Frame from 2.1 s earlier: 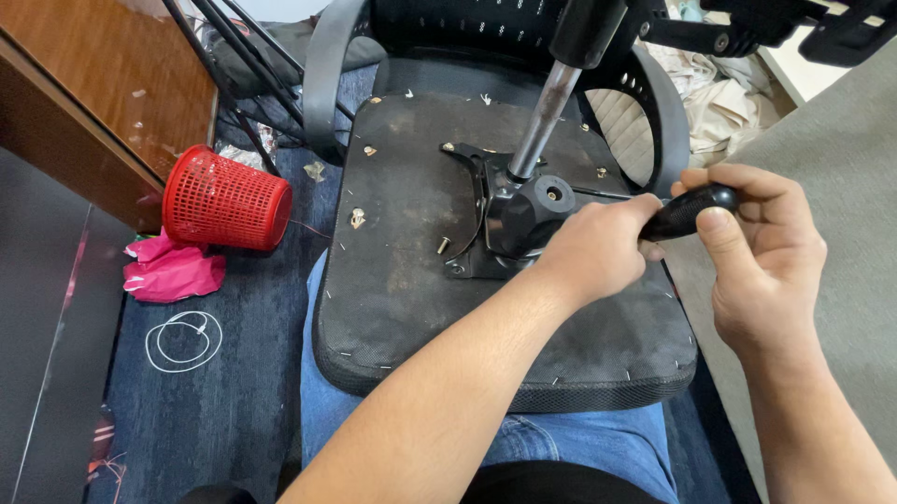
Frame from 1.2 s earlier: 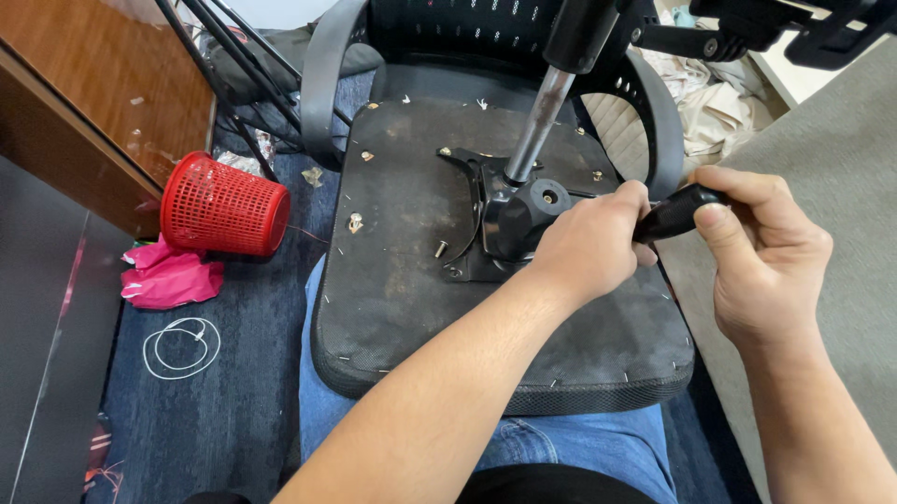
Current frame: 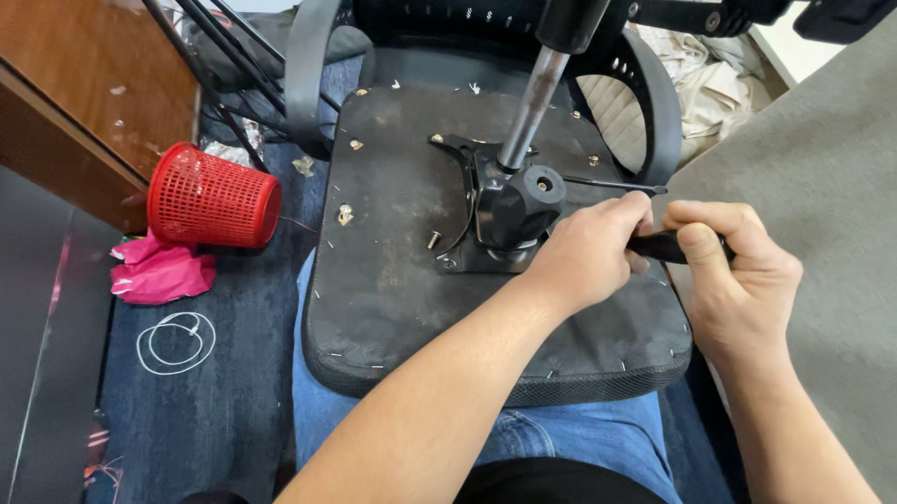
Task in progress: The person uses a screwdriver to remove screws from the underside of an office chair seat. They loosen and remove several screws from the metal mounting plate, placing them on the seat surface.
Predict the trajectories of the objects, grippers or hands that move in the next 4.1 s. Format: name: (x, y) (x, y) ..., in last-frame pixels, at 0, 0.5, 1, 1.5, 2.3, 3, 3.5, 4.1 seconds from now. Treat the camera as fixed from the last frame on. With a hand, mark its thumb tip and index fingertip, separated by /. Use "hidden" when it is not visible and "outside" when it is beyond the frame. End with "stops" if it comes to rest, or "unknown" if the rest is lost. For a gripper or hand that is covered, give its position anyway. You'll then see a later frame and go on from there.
black-handled screwdriver: (653, 245) (662, 248) (727, 237) (709, 253) (718, 269) (681, 263) (659, 265) (716, 185)
left hand: (637, 260)/(638, 227) (646, 263)/(645, 234) (557, 261)/(577, 242) (590, 275)/(595, 270) (589, 272)/(590, 269) (467, 227)/(475, 225) (443, 223)/(453, 216) (514, 190)/(520, 153)
right hand: (686, 222)/(676, 218) (670, 264)/(653, 226) (778, 226)/(787, 210) (762, 240)/(751, 240) (780, 261)/(743, 256) (736, 245)/(691, 242) (711, 249)/(673, 248) (784, 177)/(767, 176)

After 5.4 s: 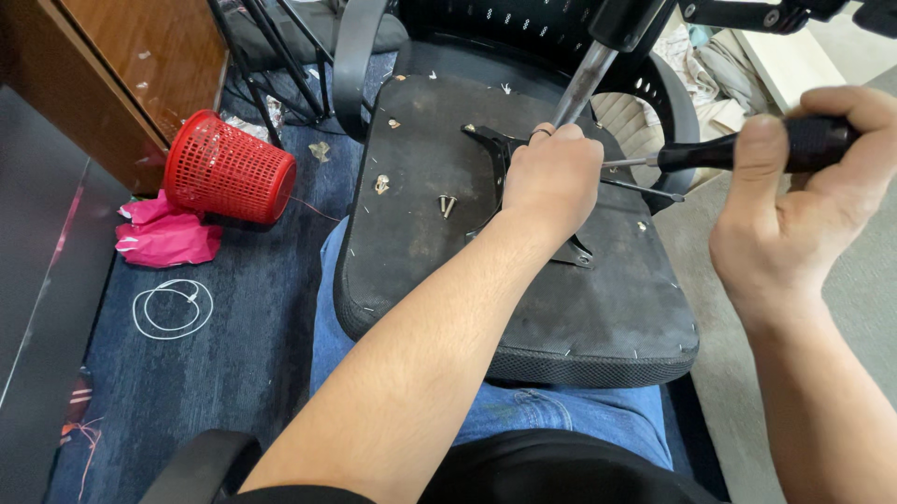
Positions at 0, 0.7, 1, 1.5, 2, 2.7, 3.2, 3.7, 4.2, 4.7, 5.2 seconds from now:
black-handled screwdriver: (701, 155) (719, 140) (714, 139) (702, 139) (699, 144) (689, 150) (665, 152) (680, 149) (697, 141) stops
left hand: (580, 168)/(581, 171) (589, 171)/(593, 162) (594, 176)/(594, 169) (592, 175)/(590, 174) (597, 176)/(595, 174) (629, 170)/(629, 169) (619, 176)/(626, 176) (669, 170)/(666, 141) (699, 181)/(693, 122) (688, 161)/(694, 136) (689, 159)/(689, 121)
right hand: (757, 140)/(810, 117) (794, 143)/(807, 113) (799, 137)/(811, 105) (761, 126)/(804, 92) (746, 130)/(798, 97) (742, 148)/(751, 118) (702, 137)/(717, 120) (709, 136)/(744, 104) (727, 136)/(763, 89) (734, 151)/(751, 99) (714, 125)/(737, 94)

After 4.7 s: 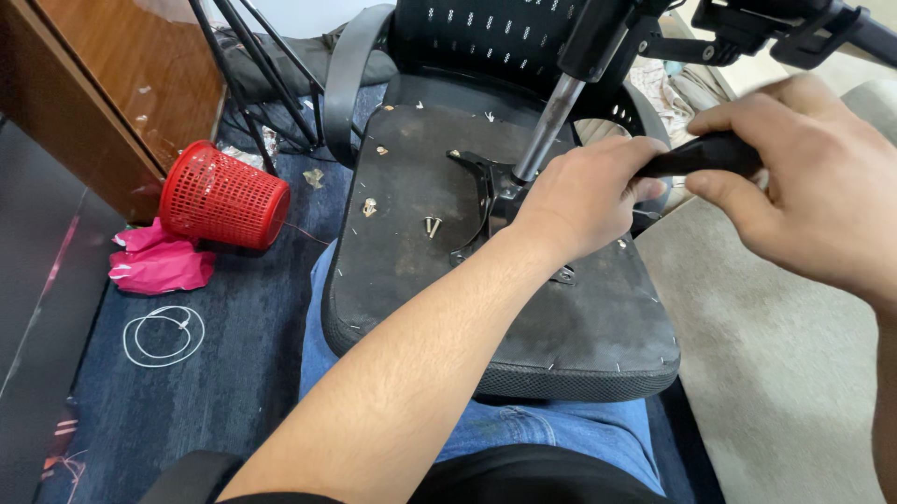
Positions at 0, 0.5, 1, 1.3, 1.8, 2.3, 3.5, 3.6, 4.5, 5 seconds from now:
black-handled screwdriver: (664, 164) (658, 162) (659, 164) (660, 164) (745, 227) (690, 408) (720, 357) (698, 328) (459, 174) (471, 179)
black office chair: (495, 237) (495, 237) (495, 237) (495, 237) (495, 237) (497, 223) (515, 221) (497, 216) (454, 228) (454, 228)
left hand: (657, 183)/(663, 159) (658, 181)/(657, 146) (663, 187)/(661, 154) (666, 184)/(658, 150) (468, 194)/(462, 170) (362, 223)/(357, 238) (417, 279)/(392, 275) (416, 275)/(388, 268) (409, 219)/(411, 219) (415, 238)/(414, 234)
right hand: (697, 174)/(709, 127) (676, 151)/(695, 123) (693, 166)/(701, 124) (684, 165)/(698, 121) (831, 212)/(815, 222) (697, 346)/(688, 357) (721, 303)/(728, 309) (706, 270)/(728, 271) (471, 154)/(499, 109) (482, 156)/(506, 108)

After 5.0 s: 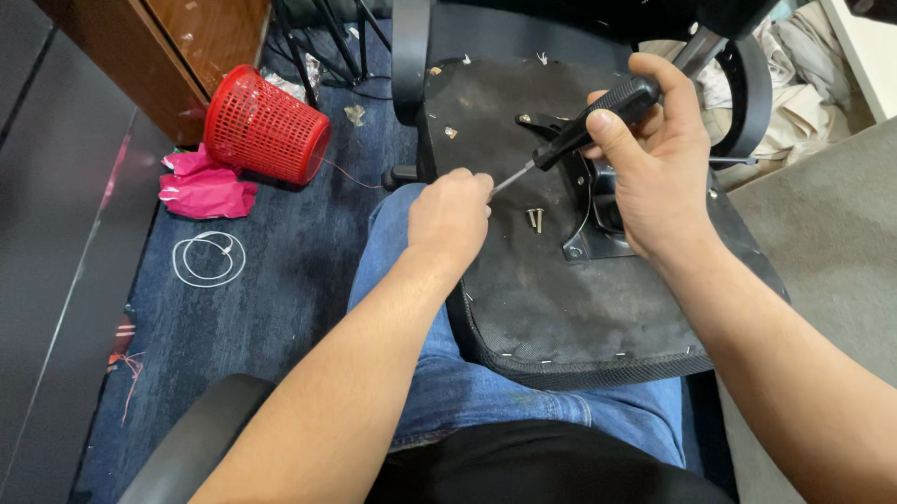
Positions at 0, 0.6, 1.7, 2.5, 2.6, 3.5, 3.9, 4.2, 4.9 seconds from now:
black-handled screwdriver: (563, 144) (556, 147) (536, 170) (524, 171) (522, 170) (519, 166) (518, 165) (517, 167) (511, 160)
right hand: (594, 119)/(631, 61) (579, 127)/(617, 56) (553, 164)/(560, 109) (536, 168)/(543, 122) (543, 174)/(540, 122) (519, 163)/(541, 97) (534, 161)/(538, 92) (524, 168)/(532, 95) (543, 122)/(553, 82)

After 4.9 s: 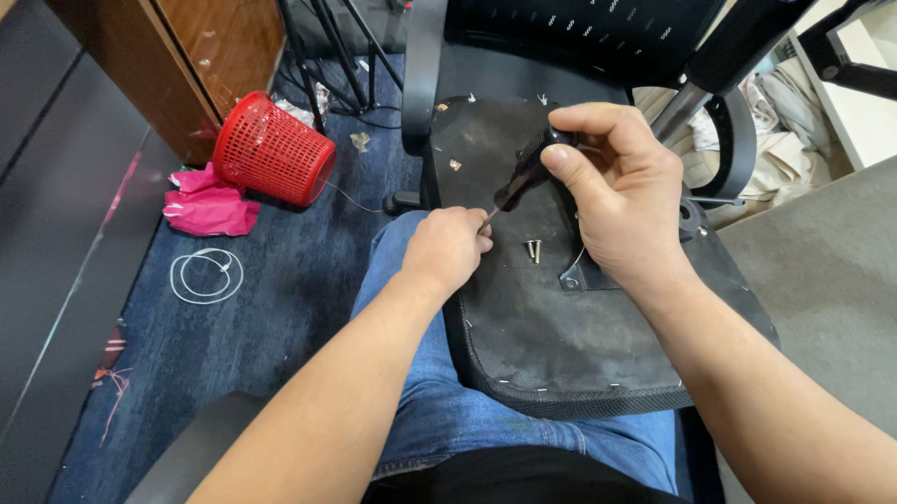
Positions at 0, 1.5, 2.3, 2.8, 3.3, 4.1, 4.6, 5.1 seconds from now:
black-handled screwdriver: (516, 188) (518, 174) (536, 178) (548, 181) (558, 203) (557, 189) stops
left hand: (484, 242)/(483, 235) (533, 208)/(508, 181) (531, 206)/(527, 181) (538, 213)/(531, 180) (553, 233)/(544, 197) (545, 218)/(536, 187) (546, 219)/(537, 186) (547, 226)/(535, 190)
right hand: (547, 155)/(557, 120) (548, 156)/(546, 123) (622, 141)/(623, 113) (817, 175)/(842, 152) (597, 197)/(601, 165) outside (870, 166)/outside (583, 202)/(619, 149)

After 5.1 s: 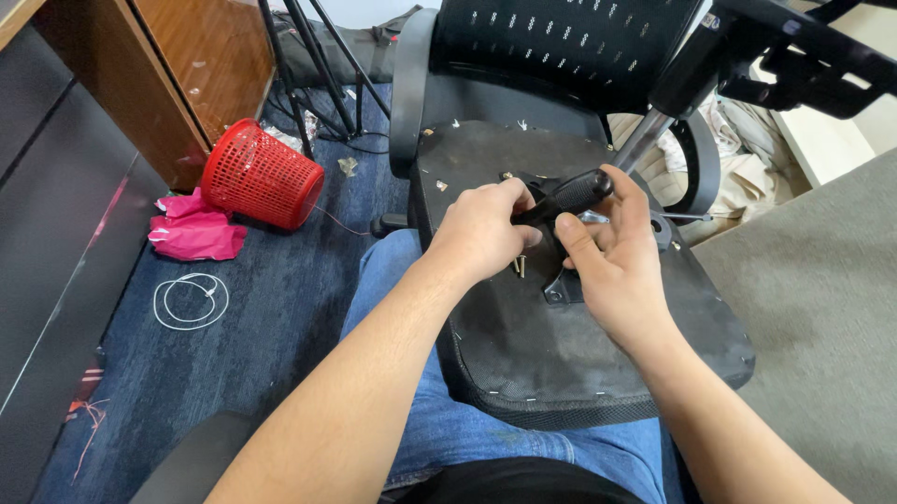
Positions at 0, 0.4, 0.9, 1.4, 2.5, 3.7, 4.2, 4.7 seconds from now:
black-handled screwdriver: (544, 209) (542, 213) (543, 215) (536, 216) (539, 218) (527, 209) stops
left hand: (535, 240)/(523, 207) (534, 245)/(523, 218) (530, 242)/(530, 211) (459, 241)/(471, 238) (457, 244)/(469, 242) (473, 252)/(464, 241) stops
right hand: (568, 217)/(599, 167) (571, 211)/(589, 172) (580, 204)/(600, 164) (563, 207)/(585, 167) (572, 194)/(606, 168) (569, 196)/(588, 157) (581, 194)/(596, 154) (579, 194)/(594, 152)

